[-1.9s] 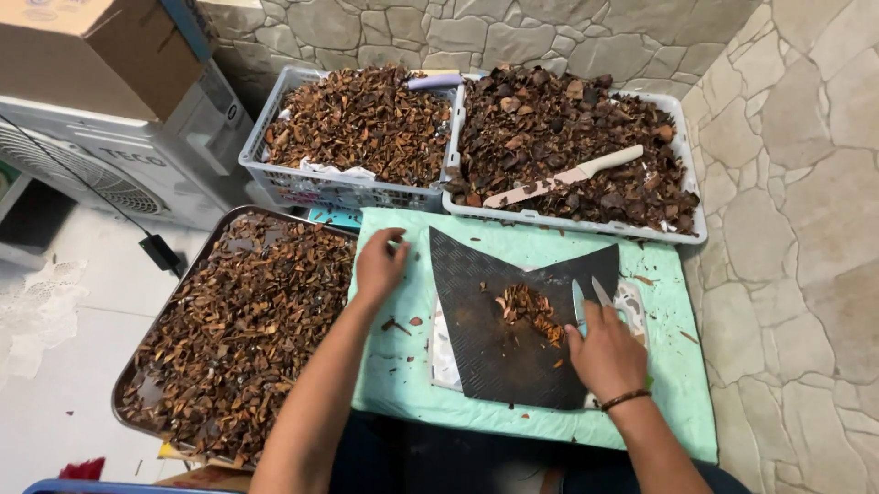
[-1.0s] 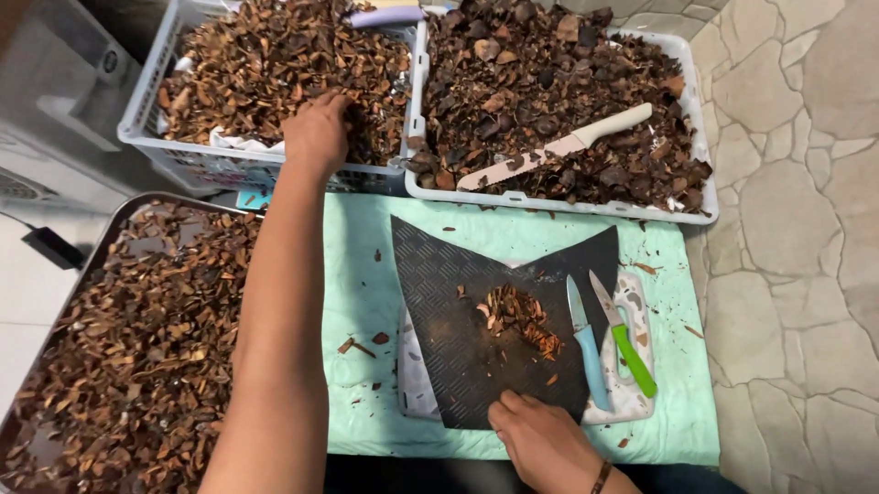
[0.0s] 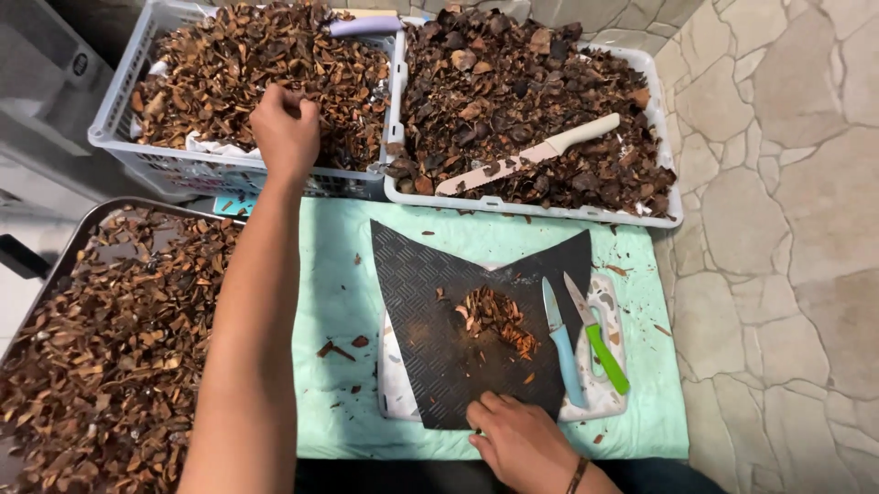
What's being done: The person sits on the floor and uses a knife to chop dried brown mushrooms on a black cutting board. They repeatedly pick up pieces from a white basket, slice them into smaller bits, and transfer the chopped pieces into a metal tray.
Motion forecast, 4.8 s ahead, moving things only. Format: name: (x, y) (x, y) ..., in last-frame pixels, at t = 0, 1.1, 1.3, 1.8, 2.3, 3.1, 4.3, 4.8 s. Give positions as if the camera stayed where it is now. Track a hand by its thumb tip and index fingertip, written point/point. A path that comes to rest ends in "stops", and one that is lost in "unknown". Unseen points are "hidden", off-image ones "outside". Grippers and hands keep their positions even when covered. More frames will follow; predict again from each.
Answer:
blue-handled paring knife: (562, 340) (473, 343) (483, 333) (491, 339) (488, 346) (466, 331) stops
dried brown mushroom piece: (293, 107) (425, 290) (432, 300) (443, 313) (437, 317) (439, 314) (440, 314) (448, 312)
left hand: (302, 104)/(298, 114) (416, 285)/(414, 279) (427, 296)/(426, 293) (435, 298)/(439, 292) (443, 329)/(440, 312) (449, 320)/(444, 312) stops
right hand: (471, 440)/(482, 432) (484, 363)/(487, 338) (494, 355)/(498, 334) (495, 361)/(504, 344) (494, 372)/(496, 349) (472, 363)/(463, 328) (474, 376)/(462, 341) (470, 368)/(462, 331)

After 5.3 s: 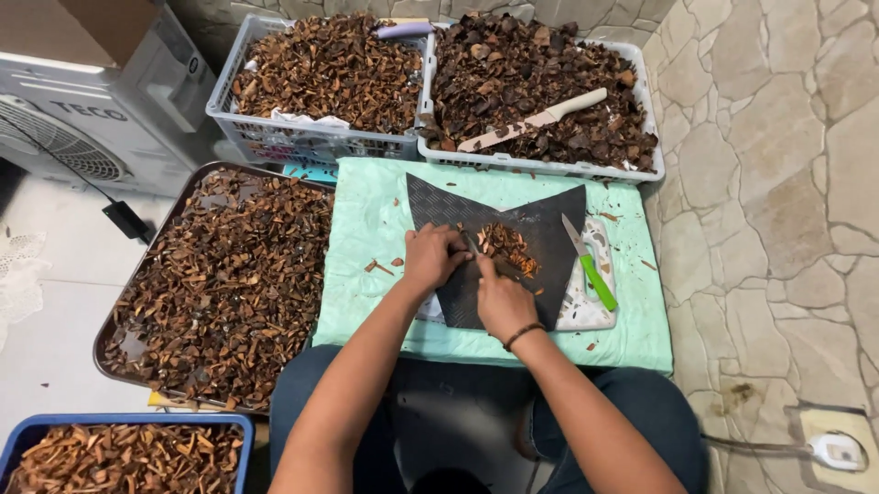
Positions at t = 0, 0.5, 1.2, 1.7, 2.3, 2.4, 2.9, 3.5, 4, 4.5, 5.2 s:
blue-handled paring knife: (478, 254) (552, 239) (543, 251) (539, 254) (540, 255) (540, 255) (540, 255) (540, 258) (499, 272) (505, 264) (491, 268)
dried brown mushroom piece: hidden hidden hidden hidden hidden hidden hidden (373, 214) (448, 242) (466, 246) (450, 241)
left hand: (463, 256)/(461, 251) (473, 264)/(459, 247) (391, 159)/(389, 165) (273, 119)/(279, 103) (230, 266)/(219, 250) (226, 268)/(218, 251) (202, 266)/(209, 259) (382, 215)/(386, 200) (451, 245)/(453, 239) (468, 249)/(470, 244) (450, 245)/(452, 238)
right hand: (484, 284)/(479, 262) (546, 258)/(553, 245) (536, 281)/(547, 254) (529, 289)/(543, 251) (509, 296)/(521, 276) (503, 303)/(513, 289) (505, 307)/(513, 291) (543, 287)/(545, 262) (506, 290)/(509, 280) (511, 280)/(515, 275) (500, 286)/(502, 279)

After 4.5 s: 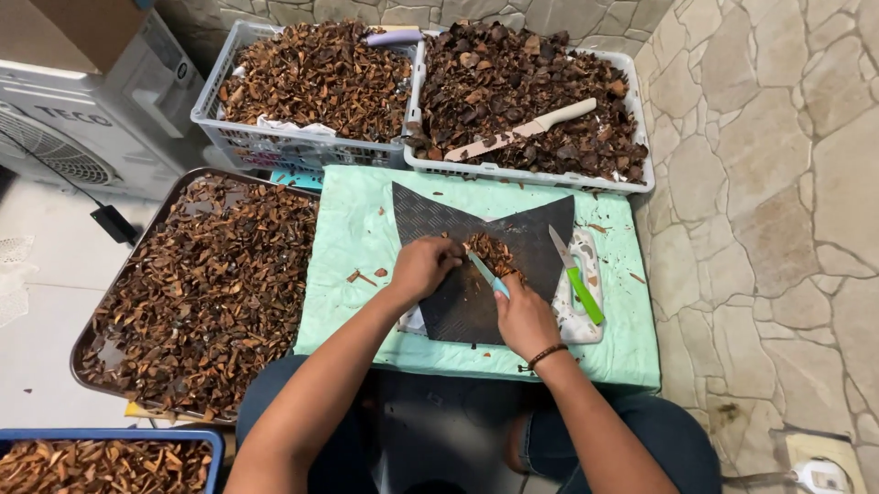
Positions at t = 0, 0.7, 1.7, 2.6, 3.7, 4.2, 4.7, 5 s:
blue-handled paring knife: (492, 277) (477, 280) (478, 284) (474, 277) (462, 263) (463, 265) (465, 276) (474, 269)
left hand: (455, 261)/(458, 255) (438, 256)/(439, 249) (451, 261)/(449, 257) stops
right hand: (498, 293)/(502, 288) (487, 299)/(490, 292) (484, 303)/(483, 284) (482, 301)/(480, 282) (472, 293)/(465, 268) (473, 293)/(466, 269) (480, 309)/(471, 285) (482, 301)/(478, 275)

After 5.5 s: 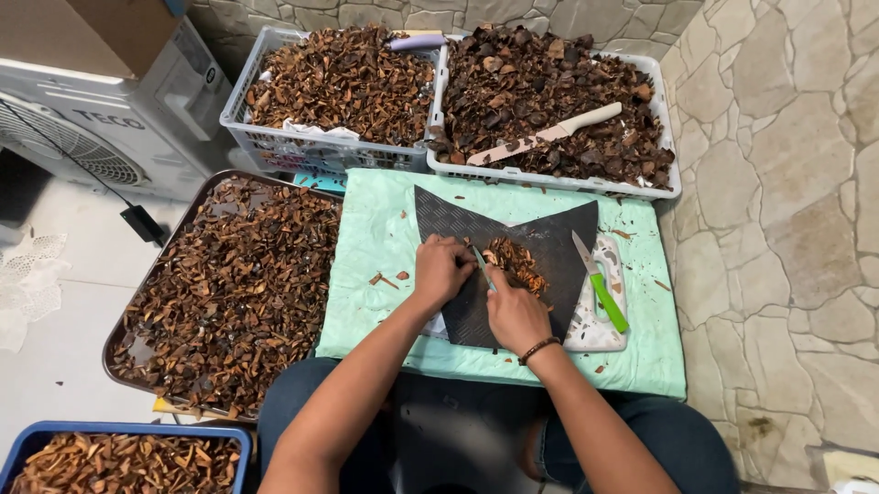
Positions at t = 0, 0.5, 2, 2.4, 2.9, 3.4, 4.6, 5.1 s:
blue-handled paring knife: (485, 270) (481, 265) (489, 288) (518, 282) (563, 265) (557, 271) (553, 276) (551, 278)
left hand: (472, 267)/(470, 263) (471, 268)/(468, 264) (472, 266)/(476, 261) (479, 270)/(489, 256) (307, 208)/(296, 195) (248, 272)/(233, 265) (280, 272)/(279, 264) (276, 255)/(276, 252)
right hand: (492, 294)/(488, 273) (492, 294)/(485, 272) (505, 326)/(494, 301) (525, 308)/(527, 292) (563, 282)/(574, 263) (546, 290)/(564, 261) (542, 296)/(557, 271) (545, 299)/(558, 273)

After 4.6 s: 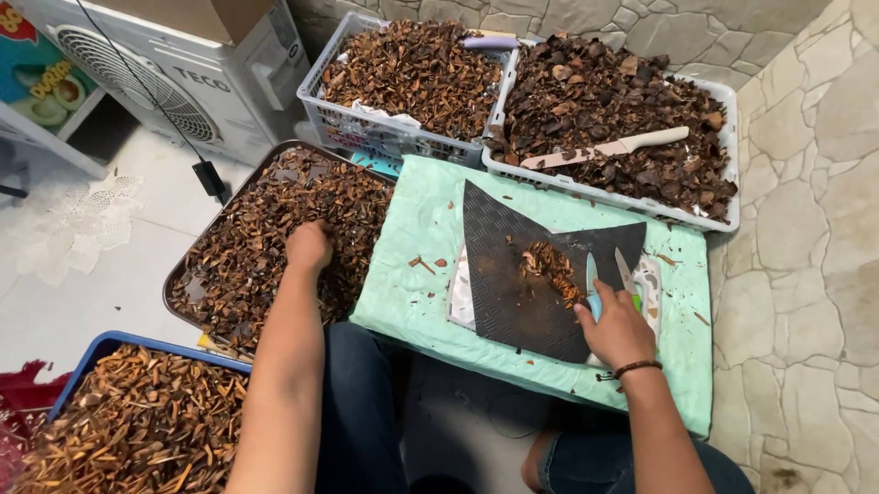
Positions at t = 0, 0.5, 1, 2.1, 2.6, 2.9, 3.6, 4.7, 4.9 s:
blue-handled paring knife: (592, 288) (589, 290) (586, 280) (550, 290) (541, 290) (536, 286) (528, 272) stops
dried brown mushroom piece: hidden (324, 223) (357, 199) (503, 254) (508, 254) (513, 269) stops
left hand: (327, 242)/(326, 234) (326, 225)/(326, 223) (370, 198)/(367, 197) (511, 258)/(512, 255) (506, 258)/(511, 253) (513, 275)/(514, 271) (515, 276)/(514, 272) (513, 283)/(513, 276) (513, 283)/(513, 277)
right hand: (577, 306)/(596, 285) (580, 310)/(597, 287) (583, 306)/(595, 282) (555, 310)/(561, 299) (544, 311)/(552, 301) (541, 310)/(546, 296) (537, 306)/(532, 276) stops

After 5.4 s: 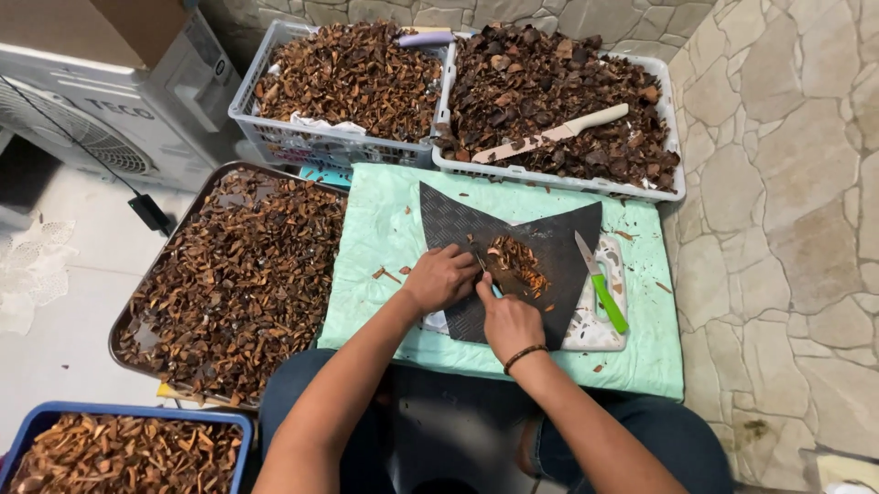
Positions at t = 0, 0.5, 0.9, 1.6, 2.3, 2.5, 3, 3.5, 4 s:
right hand: (498, 306)/(486, 279) (508, 319)/(495, 291) (512, 310)/(503, 291) (501, 303)/(492, 277) (503, 318)/(495, 289) (498, 322)/(492, 293) (499, 305)/(492, 279) (501, 313)/(491, 283) (500, 311)/(498, 285)

